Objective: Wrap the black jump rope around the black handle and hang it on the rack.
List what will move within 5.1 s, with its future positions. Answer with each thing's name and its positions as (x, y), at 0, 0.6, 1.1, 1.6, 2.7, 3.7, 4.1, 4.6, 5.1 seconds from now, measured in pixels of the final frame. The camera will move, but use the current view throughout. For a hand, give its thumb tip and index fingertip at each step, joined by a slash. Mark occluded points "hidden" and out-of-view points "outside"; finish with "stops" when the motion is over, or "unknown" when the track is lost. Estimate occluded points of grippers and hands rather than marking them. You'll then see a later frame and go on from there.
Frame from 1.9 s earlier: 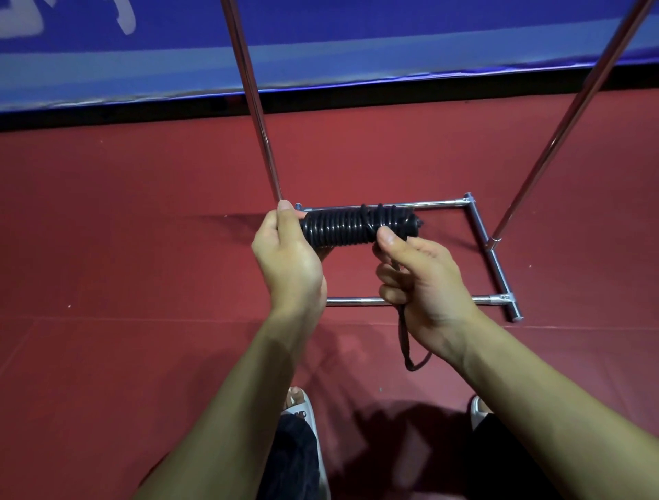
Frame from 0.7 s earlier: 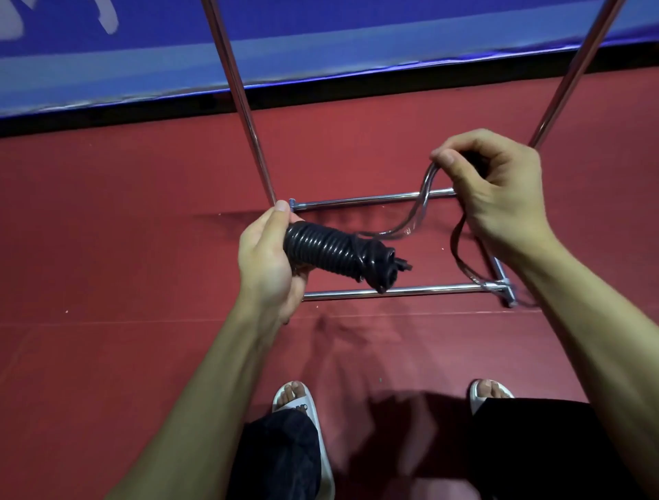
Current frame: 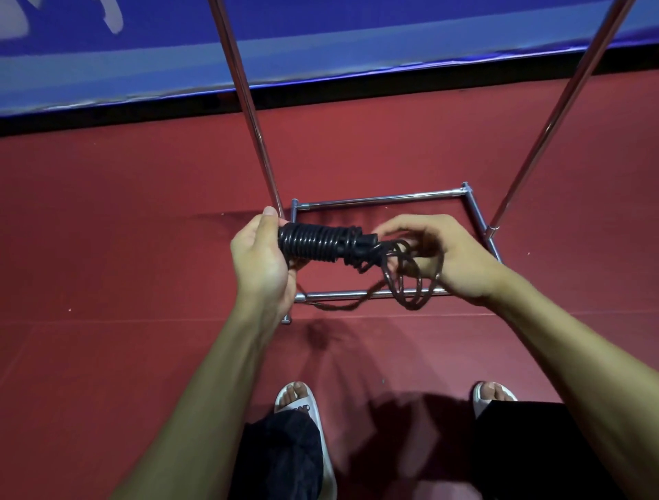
black jump rope with black handles: (332, 245) (333, 245) (340, 235) (343, 234) (341, 234) (340, 232) (327, 235) (328, 242) (335, 259)
left hand: (270, 209)/(285, 230) (269, 210)/(285, 231) (272, 202)/(298, 223) (278, 207)/(297, 226) (272, 201)/(293, 222) (283, 220)/(297, 234) (257, 206)/(279, 226) (274, 197)/(288, 223) (284, 200)/(295, 232)
right hand: (381, 265)/(376, 251) (370, 273)/(356, 232) (358, 245)/(360, 231) (359, 237)/(364, 223) (347, 238)/(367, 202) (352, 224)/(349, 247) (332, 261)/(341, 290) (352, 257)/(363, 254) (362, 257)/(376, 254)

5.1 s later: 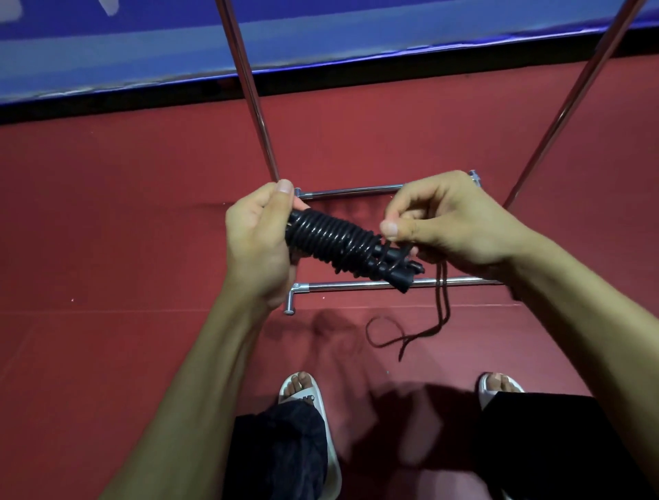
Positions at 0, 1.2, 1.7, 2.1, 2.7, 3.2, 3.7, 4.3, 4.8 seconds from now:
black jump rope with black handles: (345, 246) (323, 216) (338, 253) (335, 254) (314, 215) (341, 230) (347, 260) (356, 252) (346, 216)
left hand: (290, 183)/(303, 217) (247, 184)/(274, 204) (295, 194)/(305, 224) (280, 186)/(295, 220) (238, 180)/(265, 200) (288, 179)/(290, 208) (314, 202)/(317, 231) (321, 206)/(332, 230) (286, 213)/(306, 221)
right hand: (374, 244)/(389, 241) (365, 233)/(374, 266) (379, 269)/(384, 264) (383, 252)/(394, 259) (343, 254)/(351, 285) (369, 249)/(383, 275) (369, 278)/(386, 268) (395, 216)/(407, 236) (357, 245)/(360, 272)

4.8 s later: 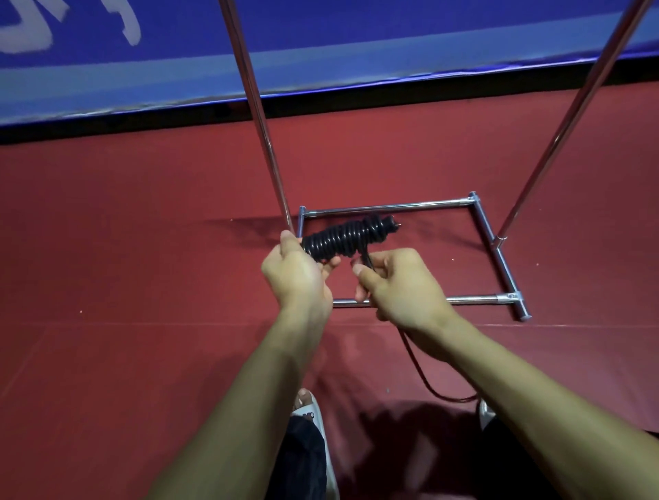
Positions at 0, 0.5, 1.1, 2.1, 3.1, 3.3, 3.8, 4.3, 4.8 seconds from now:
black jump rope with black handles: (345, 238) (346, 245) (359, 308) (343, 234) (365, 264) (373, 272) (377, 280) (377, 286) (379, 277)
left hand: (289, 235)/(308, 243) (289, 206)/(299, 233) (335, 238)/(335, 271) (285, 228)/(304, 238) (317, 218)/(326, 245) (329, 220)/(337, 248) (343, 224)/(347, 253) (345, 225)/(350, 253) (361, 229)/(359, 250)
right hand: (355, 266)/(357, 292) (383, 263)/(378, 257) (387, 312)/(397, 300) (354, 274)/(333, 272) (402, 229)/(398, 240) (388, 244)/(397, 248) (397, 244)/(405, 243) (381, 244)/(401, 262) (377, 240)/(381, 249)

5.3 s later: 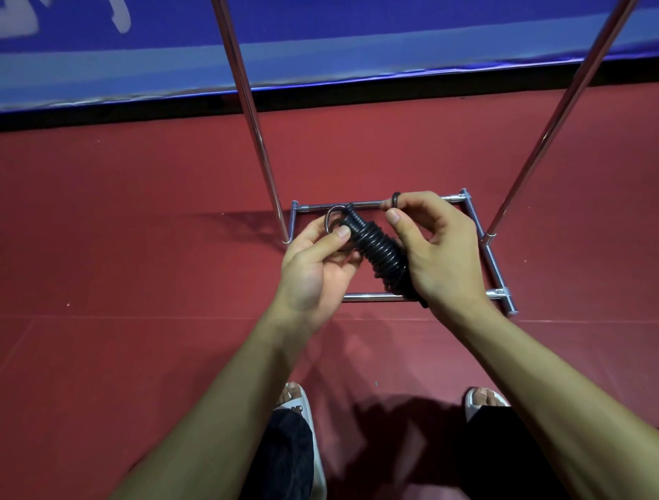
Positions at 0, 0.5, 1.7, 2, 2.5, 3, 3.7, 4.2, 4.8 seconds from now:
black jump rope with black handles: (381, 253) (385, 262) (388, 261) (388, 260) (391, 278) (397, 286) (400, 293) (402, 310) (403, 303)
left hand: (351, 233)/(351, 215) (358, 226)/(360, 213) (356, 228)/(368, 210) (357, 230)/(358, 217) (360, 246)/(356, 236) (368, 239)/(381, 235) (354, 228)/(345, 225) (342, 205)/(316, 207) (328, 195)/(296, 184)
right hand: (389, 211)/(385, 209) (380, 223)/(379, 206) (361, 238)/(367, 203) (358, 243)/(360, 197) (353, 253)/(344, 216) (357, 254)/(362, 236) (353, 236)/(377, 250) (359, 259)/(359, 269) (374, 276)/(380, 283)

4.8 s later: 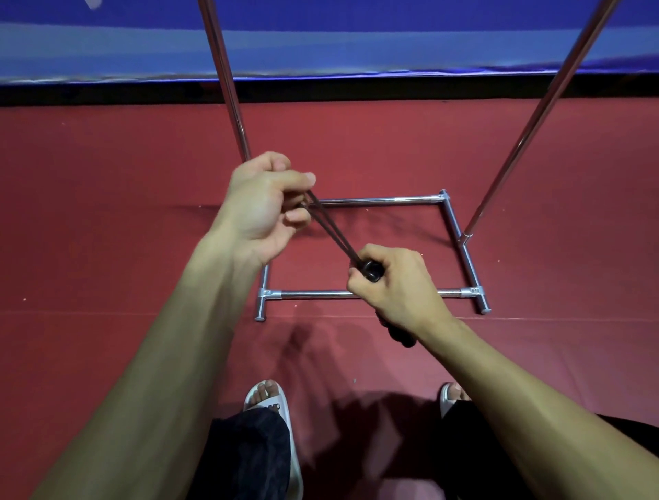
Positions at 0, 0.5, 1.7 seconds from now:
black jump rope with black handles: (385, 299) (379, 298) (513, 79)
left hand: (312, 187)/(279, 174) (301, 174)/(278, 177) outside
right hand: (357, 272)/(362, 279) (351, 251)/(349, 263) outside

